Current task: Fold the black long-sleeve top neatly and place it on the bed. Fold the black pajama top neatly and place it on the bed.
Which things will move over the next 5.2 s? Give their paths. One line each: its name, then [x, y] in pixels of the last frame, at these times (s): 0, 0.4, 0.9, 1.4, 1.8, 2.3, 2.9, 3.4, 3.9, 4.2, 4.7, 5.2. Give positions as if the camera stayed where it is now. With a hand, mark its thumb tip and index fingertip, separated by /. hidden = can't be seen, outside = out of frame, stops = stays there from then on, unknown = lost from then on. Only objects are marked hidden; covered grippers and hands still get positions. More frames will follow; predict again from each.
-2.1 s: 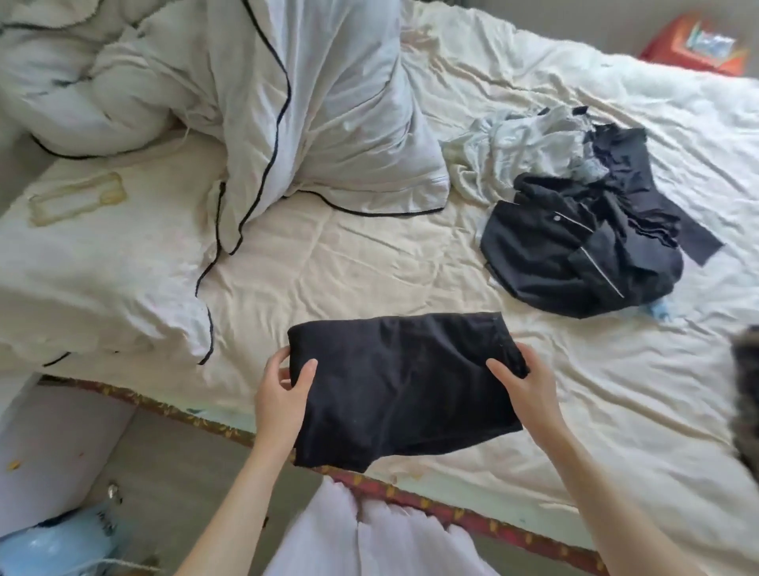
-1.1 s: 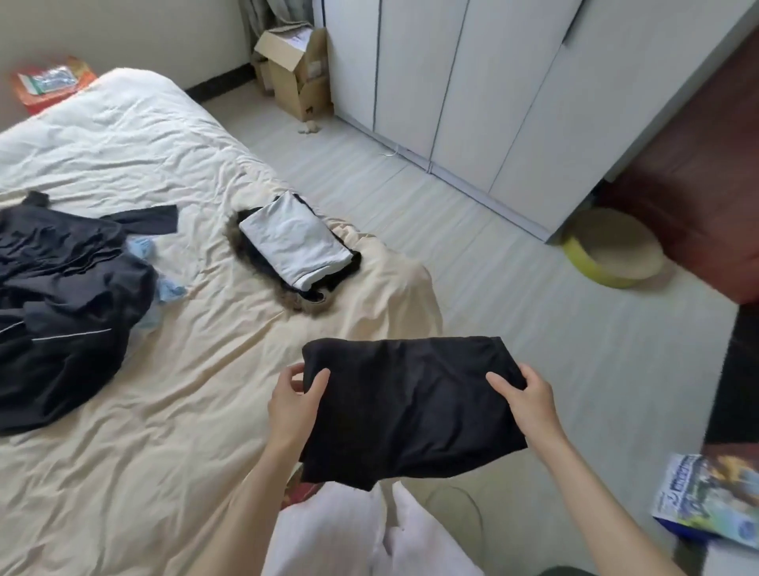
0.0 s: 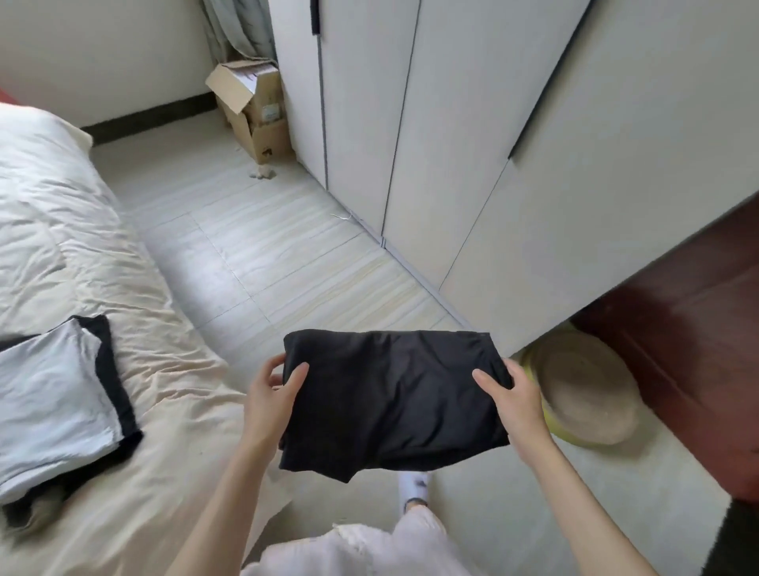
folded black garment: [394, 399] [387, 300] [241, 212] [119, 196] [51, 218] [25, 273] [35, 278] [14, 298] stops
left hand: [306, 361]/[296, 352] [303, 302]/[290, 302] [165, 244]/[152, 253] [70, 244]/[64, 265] [21, 263]/[15, 283] outside [29, 293]/outside outside outside outside outside unknown
right hand: [473, 371]/[477, 361] [431, 242]/[434, 238] [249, 145]/[248, 143] [85, 133]/[81, 131] [3, 169]/outside outside [17, 268]/outside outside outside outside outside unknown

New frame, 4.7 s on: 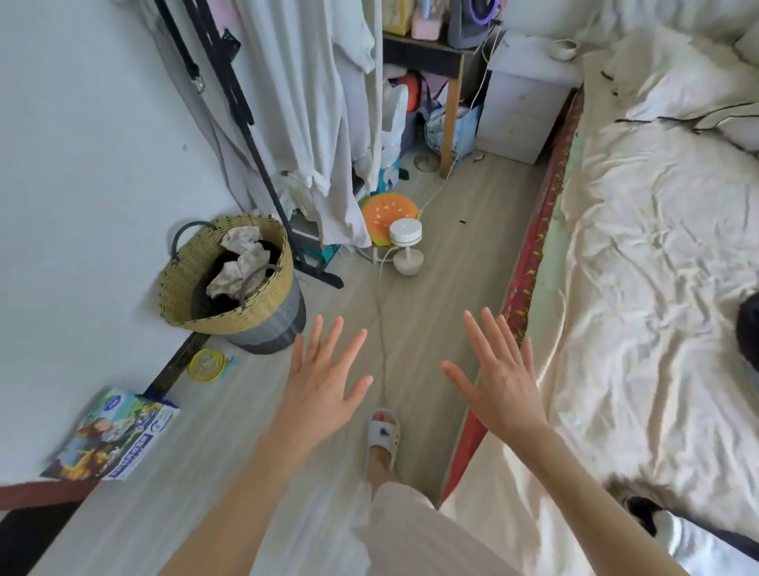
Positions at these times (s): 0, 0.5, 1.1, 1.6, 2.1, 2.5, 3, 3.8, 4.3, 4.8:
black pajama top with white piping: [750, 330] [750, 330] [750, 330] [750, 330] [750, 330] outside outside outside outside [719, 326]
left hand: [369, 372]/[360, 327] [423, 186]/[424, 164] [505, 107]/[526, 104] [639, 179]/[660, 175] [661, 269]/[684, 267] [637, 283]/[663, 284] [634, 282]/[660, 285] [653, 255]/[648, 258] [637, 228]/[635, 234] [684, 268]/[701, 272]
right hand: [448, 361]/[469, 307] [478, 196]/[521, 164] [548, 120]/[595, 126] [690, 220]/[735, 235] outside outside outside [676, 294]/[669, 306] [695, 271]/[688, 266] [708, 301]/[715, 311]

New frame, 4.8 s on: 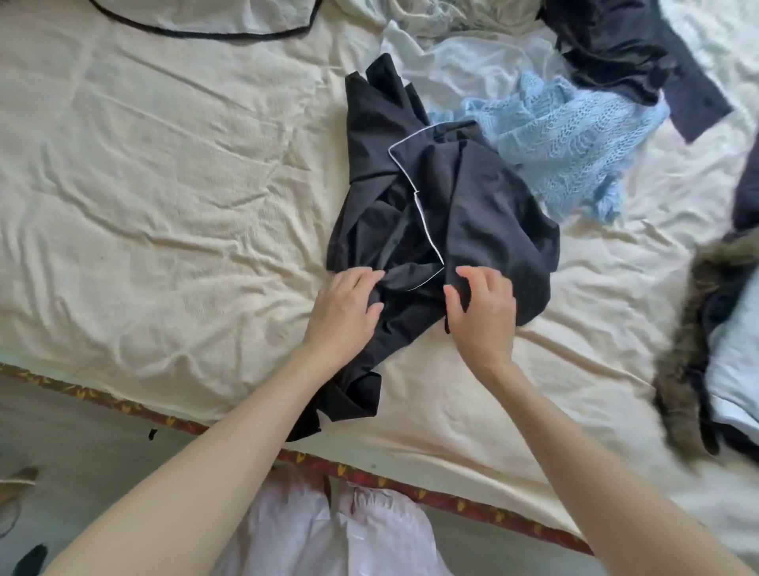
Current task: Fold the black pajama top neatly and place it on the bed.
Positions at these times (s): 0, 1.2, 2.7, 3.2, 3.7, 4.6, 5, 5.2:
black pajama top with white piping: [436, 226] outside hidden hidden hidden hidden hidden hidden

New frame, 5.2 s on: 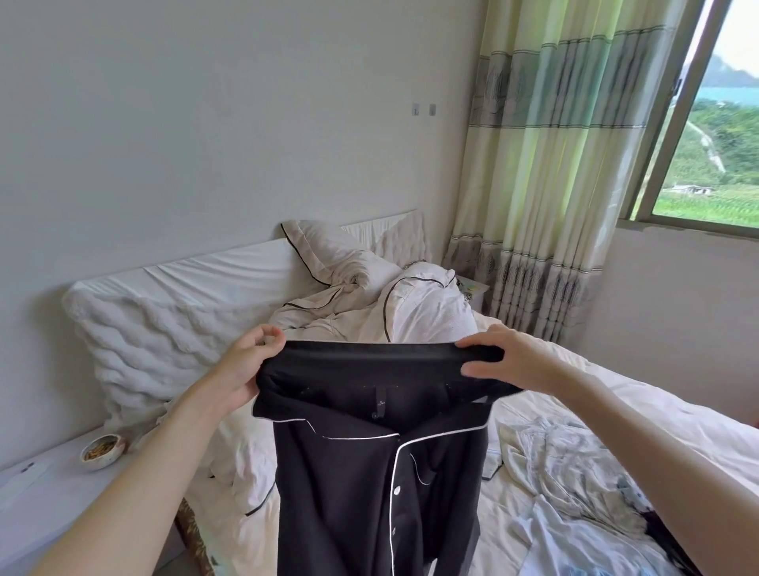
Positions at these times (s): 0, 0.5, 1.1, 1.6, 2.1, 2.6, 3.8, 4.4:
black pajama top with white piping: [385, 457] [388, 452] [395, 457] [391, 460] [392, 413] [408, 405] [385, 462] outside
left hand: [287, 338]/[286, 336] [314, 362]/[315, 357] [288, 341]/[290, 349] [287, 331]/[296, 343] [341, 313]/[334, 300] [326, 277]/[331, 277] [345, 336]/[345, 320] [282, 459]/[280, 448]
right hand: [461, 366]/[453, 348] [494, 343]/[488, 337] [480, 342]/[471, 342] [474, 335]/[471, 345] [482, 264]/[470, 271] [471, 263]/[462, 266] [489, 359]/[486, 370] [434, 505]/[439, 473]

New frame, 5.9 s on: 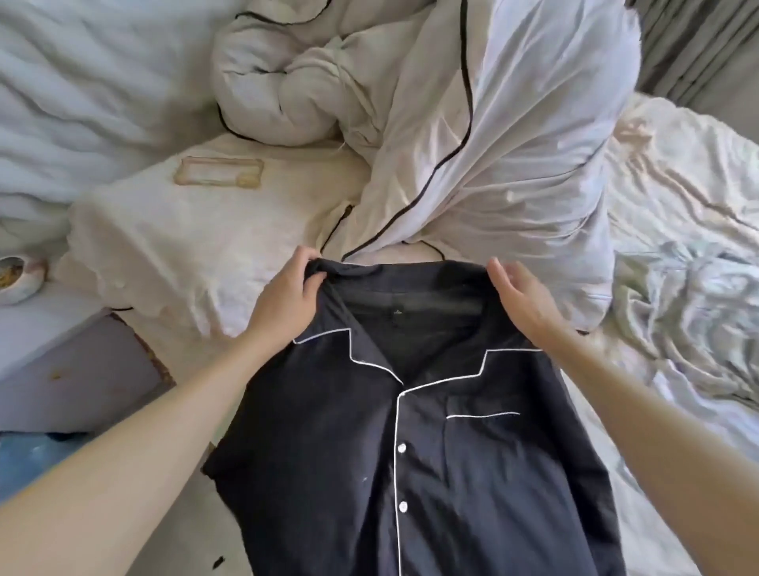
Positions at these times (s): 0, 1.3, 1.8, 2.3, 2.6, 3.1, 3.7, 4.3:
black pajama top with white piping: [409, 445] [413, 414] [420, 396] [418, 391] [419, 392] [414, 422] [442, 441] [430, 449]
left hand: [323, 267]/[319, 259] [438, 298]/[426, 285] [435, 276]/[438, 287] [452, 271]/[446, 262] [446, 269]/[442, 258] [491, 431]/[484, 396] [458, 426]/[454, 407] [285, 414]/[266, 383]
right hand: [492, 255]/[488, 270] [512, 343]/[505, 343] [519, 320]/[518, 324] [512, 312]/[514, 324] [525, 337]/[525, 343] [572, 402]/[568, 405] [543, 378]/[554, 358] [409, 452]/[420, 420]

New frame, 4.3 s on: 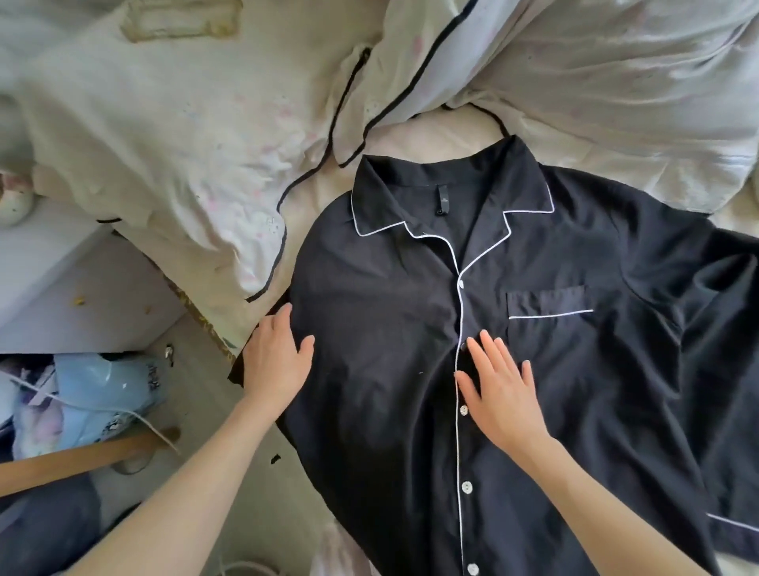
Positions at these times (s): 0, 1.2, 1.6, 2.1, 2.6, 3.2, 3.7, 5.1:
black pajama top with white piping: [486, 368] [428, 360] [429, 354] [410, 359] [423, 369] [481, 393] [471, 407] [508, 394]
left hand: [309, 332]/[283, 298] [260, 317]/[256, 326] [232, 287]/[257, 305] [209, 270]/[199, 284] [212, 238]/[211, 250] [279, 332]/[286, 304] [358, 364]/[357, 348] [453, 518]/[487, 465]
right hand: [461, 371]/[472, 335] [398, 350]/[400, 307] [336, 314]/[343, 277] [310, 330]/[318, 291] [310, 326]/[321, 281] [398, 431]/[415, 389] [445, 436]/[466, 390] outside/[713, 528]

